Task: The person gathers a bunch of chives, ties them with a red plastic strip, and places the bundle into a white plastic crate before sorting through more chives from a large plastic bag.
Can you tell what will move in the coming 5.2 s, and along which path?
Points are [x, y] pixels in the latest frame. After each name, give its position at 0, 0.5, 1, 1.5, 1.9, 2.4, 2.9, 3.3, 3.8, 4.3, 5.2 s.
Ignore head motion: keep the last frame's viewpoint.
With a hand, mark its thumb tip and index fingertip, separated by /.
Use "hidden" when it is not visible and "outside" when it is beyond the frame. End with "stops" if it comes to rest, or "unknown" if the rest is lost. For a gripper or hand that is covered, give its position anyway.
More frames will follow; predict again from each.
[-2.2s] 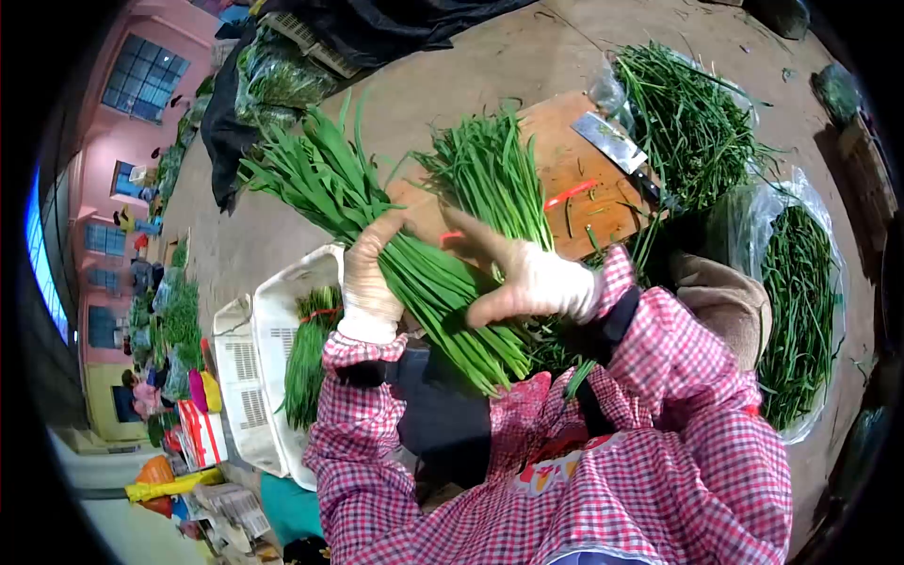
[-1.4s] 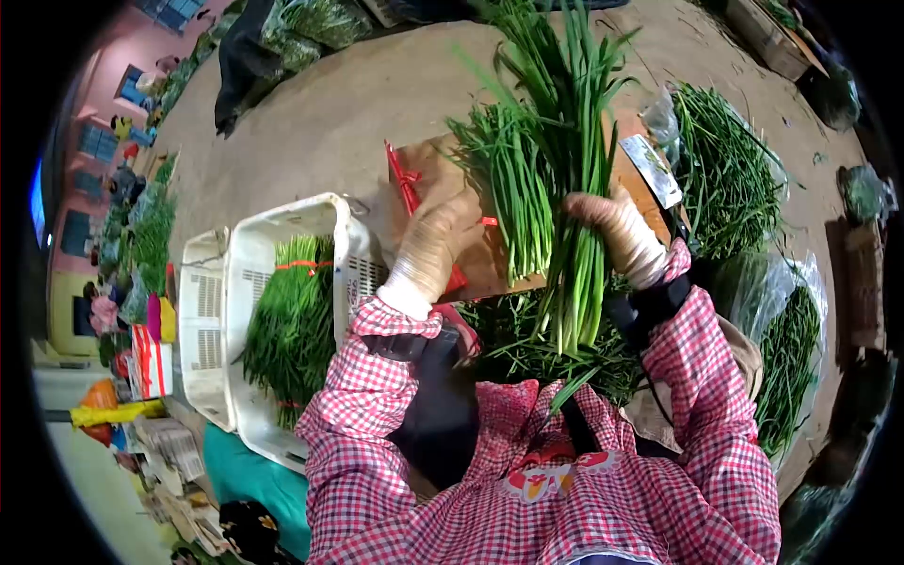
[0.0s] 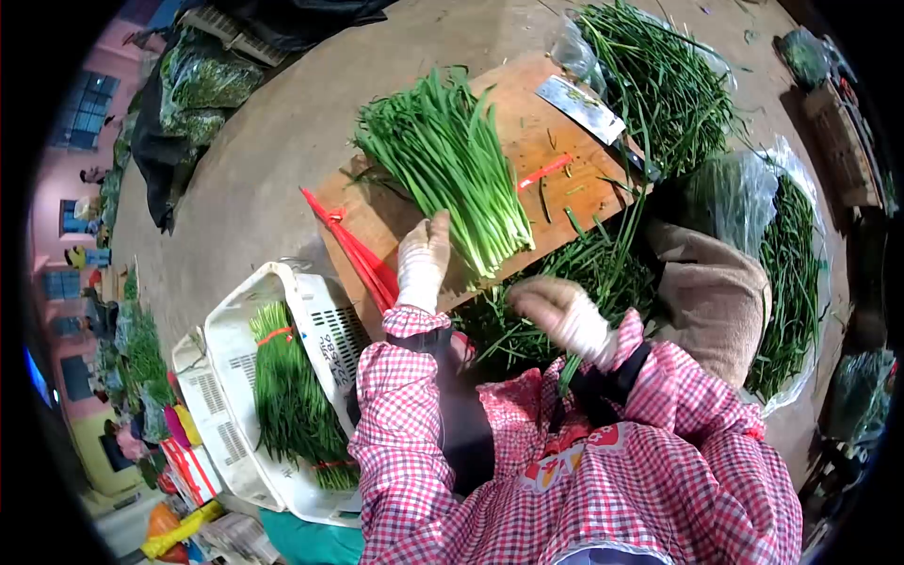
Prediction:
few loose chive stalks: hidden hidden [620, 238] [655, 92] [461, 165] hidden hidden hidden hidden hidden hidden
left hand: [438, 210]/[434, 226] [455, 219]/[425, 225] [446, 226]/[423, 227] [444, 228]/[418, 222] [449, 230]/[421, 220] [448, 236]/[421, 222] [421, 221]/[406, 199] [447, 224]/[452, 247] [794, 293]/[770, 296] [811, 371]/[803, 375] [784, 320]/[779, 330]
right hand: [526, 305]/[515, 294] [489, 327]/[483, 309] [605, 270]/[603, 271] [613, 208]/[606, 208] [468, 192]/[472, 181] [557, 241]/[549, 234] [492, 234]/[503, 222] [613, 352]/[614, 344] [813, 354]/[826, 341] [792, 350]/[818, 326] [802, 257]/[805, 256]

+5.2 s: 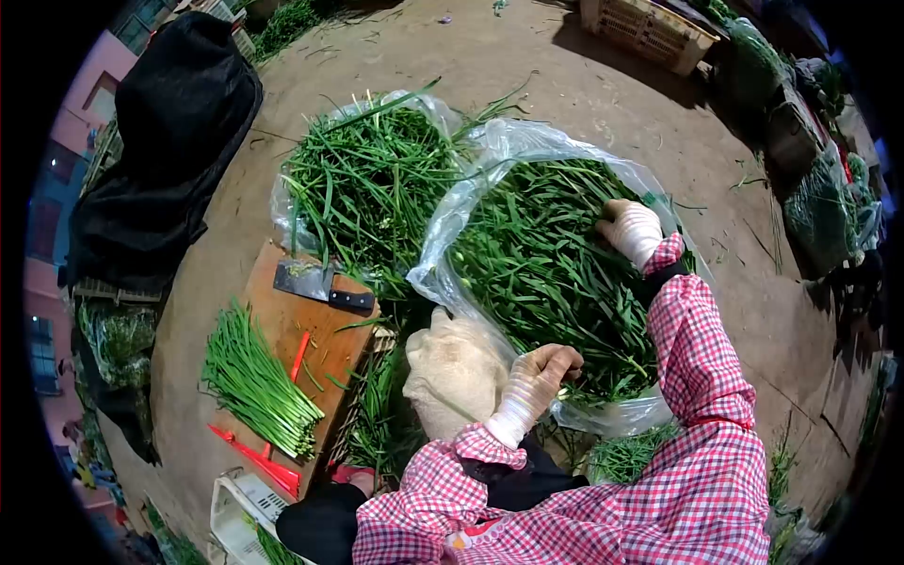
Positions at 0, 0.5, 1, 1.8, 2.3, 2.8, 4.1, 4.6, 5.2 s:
bunch of green chives: hidden hidden hidden [638, 250] [647, 247] [574, 311] [655, 349] [663, 341] [571, 396]
left hand: [569, 352]/[579, 359] [565, 354]/[578, 361] [563, 354]/[574, 363] [575, 348]/[582, 356] [624, 362]/[625, 355] [597, 356]/[603, 356] [638, 431]/[646, 416] [646, 432]/[640, 365] [559, 430]/[607, 369]
right hand: [600, 225]/[608, 217] [485, 123]/[487, 136] [658, 251]/[667, 205] [664, 307]/[682, 269] [680, 307]/[692, 271] [595, 402]/[615, 347] [655, 383]/[642, 351] [668, 397]/[659, 347] [669, 424]/[659, 344]

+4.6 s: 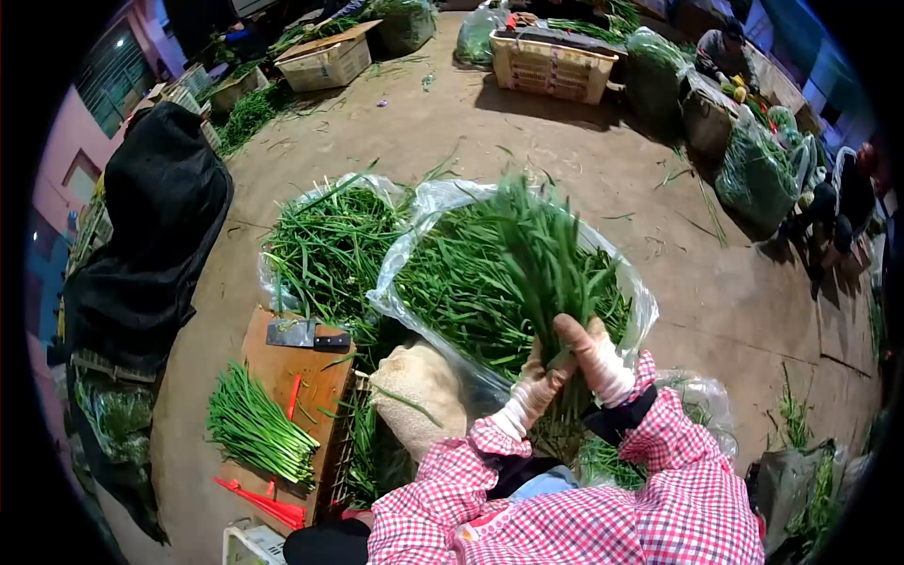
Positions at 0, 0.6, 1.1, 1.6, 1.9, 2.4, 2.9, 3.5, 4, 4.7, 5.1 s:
bunch of green chives: [554, 294] [477, 332] [346, 226] [198, 311] [199, 315] [213, 326] [244, 362] [289, 553] [286, 530] outside [282, 555]
left hand: [569, 369]/[555, 327] [468, 350]/[505, 316] [404, 317]/[382, 273] [220, 355]/[209, 319] [208, 343]/[203, 317] [224, 327]/[222, 307] [224, 338]/[223, 323] [279, 523]/[289, 520] [243, 559]/[245, 541] outside outside
right hand: [558, 322]/[555, 301] [556, 334]/[544, 292] [360, 302]/[348, 277] [202, 344]/[199, 327] [212, 352]/[200, 328] [215, 346]/[201, 331] [239, 361]/[228, 349] [342, 520]/[298, 502] [374, 491]/[364, 487] [374, 473]/[363, 450] [290, 490]/[280, 483]

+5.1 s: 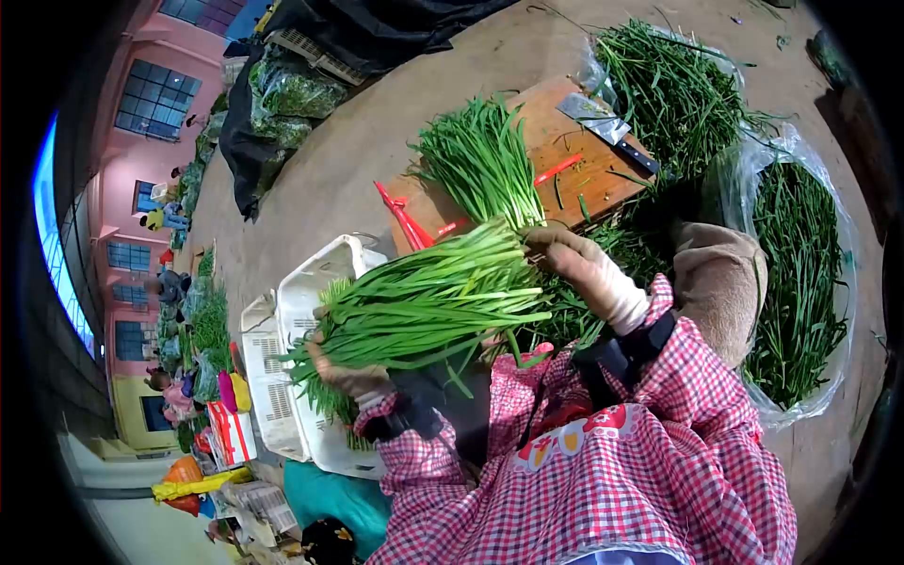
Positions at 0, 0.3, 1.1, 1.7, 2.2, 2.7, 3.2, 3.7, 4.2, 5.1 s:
bunch of green chives: [417, 304] [415, 288] [406, 269] [380, 280] [369, 294] [380, 292] [376, 309] [391, 324] [373, 345] [379, 300]
left hand: [312, 338]/[320, 315] [308, 327]/[322, 322] [276, 314]/[286, 295] [277, 314]/[278, 285] [236, 301]/[243, 276] [241, 289]/[261, 289] [241, 298]/[264, 309] [249, 326]/[282, 329] [228, 378]/[259, 365] [274, 317]/[284, 296]
right hand: [555, 253]/[527, 235] [587, 220]/[559, 222] [500, 265]/[492, 273] [608, 324]/[595, 279] [605, 271]/[607, 259] [522, 314]/[499, 313] [603, 334]/[602, 328] [511, 325]/[508, 330] [590, 309]/[562, 275] [572, 326]/[564, 333]

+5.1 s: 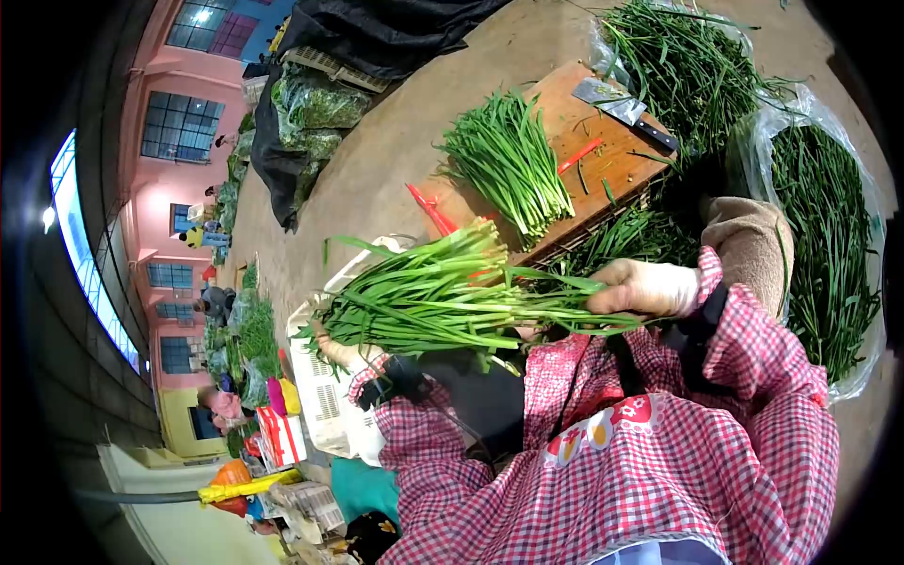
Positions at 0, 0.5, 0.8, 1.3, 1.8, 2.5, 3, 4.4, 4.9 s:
bunch of green chives: [412, 297] [412, 283] [417, 275] [430, 273] [428, 264] [425, 249] [420, 245] [426, 228] [422, 228]
left hand: [312, 318]/[321, 299] [319, 317]/[325, 306] [327, 322]/[336, 305] [334, 317]/[342, 312] [332, 318]/[342, 310] [326, 311]/[335, 291] [325, 314]/[332, 302] [325, 308]/[345, 284] [322, 295]/[333, 281]
right hand: [590, 309]/[584, 317] [599, 309]/[581, 238] [496, 302]/[479, 278] [631, 313]/[633, 314] [490, 299]/[488, 296] [564, 313]/[549, 256] [584, 329]/[584, 331] [539, 319]/[525, 260] [558, 289]/[556, 279]

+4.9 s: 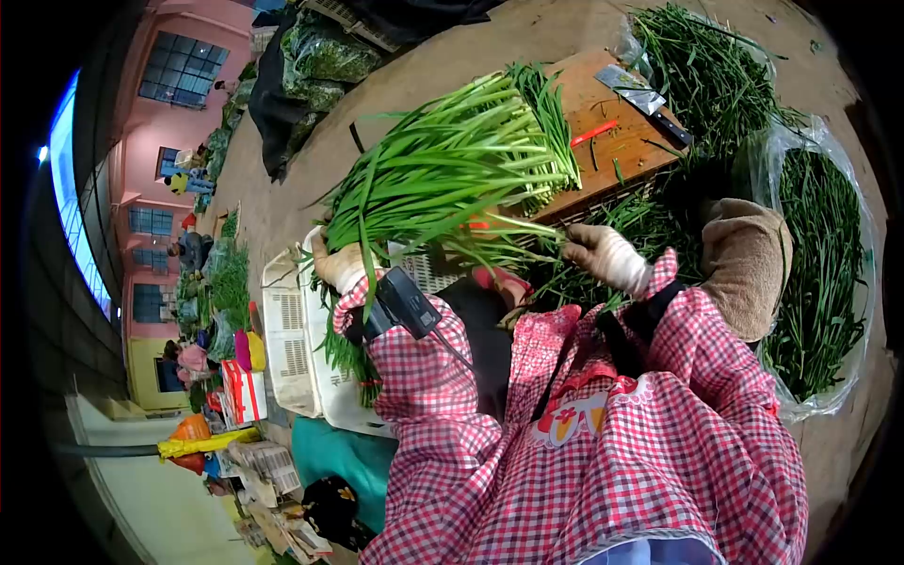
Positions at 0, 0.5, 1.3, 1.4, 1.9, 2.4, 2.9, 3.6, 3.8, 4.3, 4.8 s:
bunch of green chives: [431, 172] [420, 148] [422, 156] [417, 154] [424, 159] [433, 192] [416, 207] [421, 213] [420, 239] [414, 227] [411, 236]
left hand: [313, 228]/[327, 215] [304, 221]/[317, 205] [292, 220]/[307, 201] [295, 216]/[315, 202] [300, 223]/[315, 204] [317, 240]/[321, 213] [323, 264]/[318, 235] [314, 211]/[331, 206] [310, 235]/[326, 223] [307, 254]/[314, 246] [299, 243]/[315, 242]
right hand: [565, 252]/[563, 242] [531, 327]/[519, 283] [610, 285]/[618, 276] [640, 284]/[636, 247] [515, 263]/[511, 265] [514, 224]/[494, 203] [567, 248]/[552, 242] [523, 215]/[521, 226] [557, 245]/[562, 261] [573, 264]/[558, 250] [529, 229]/[530, 214]

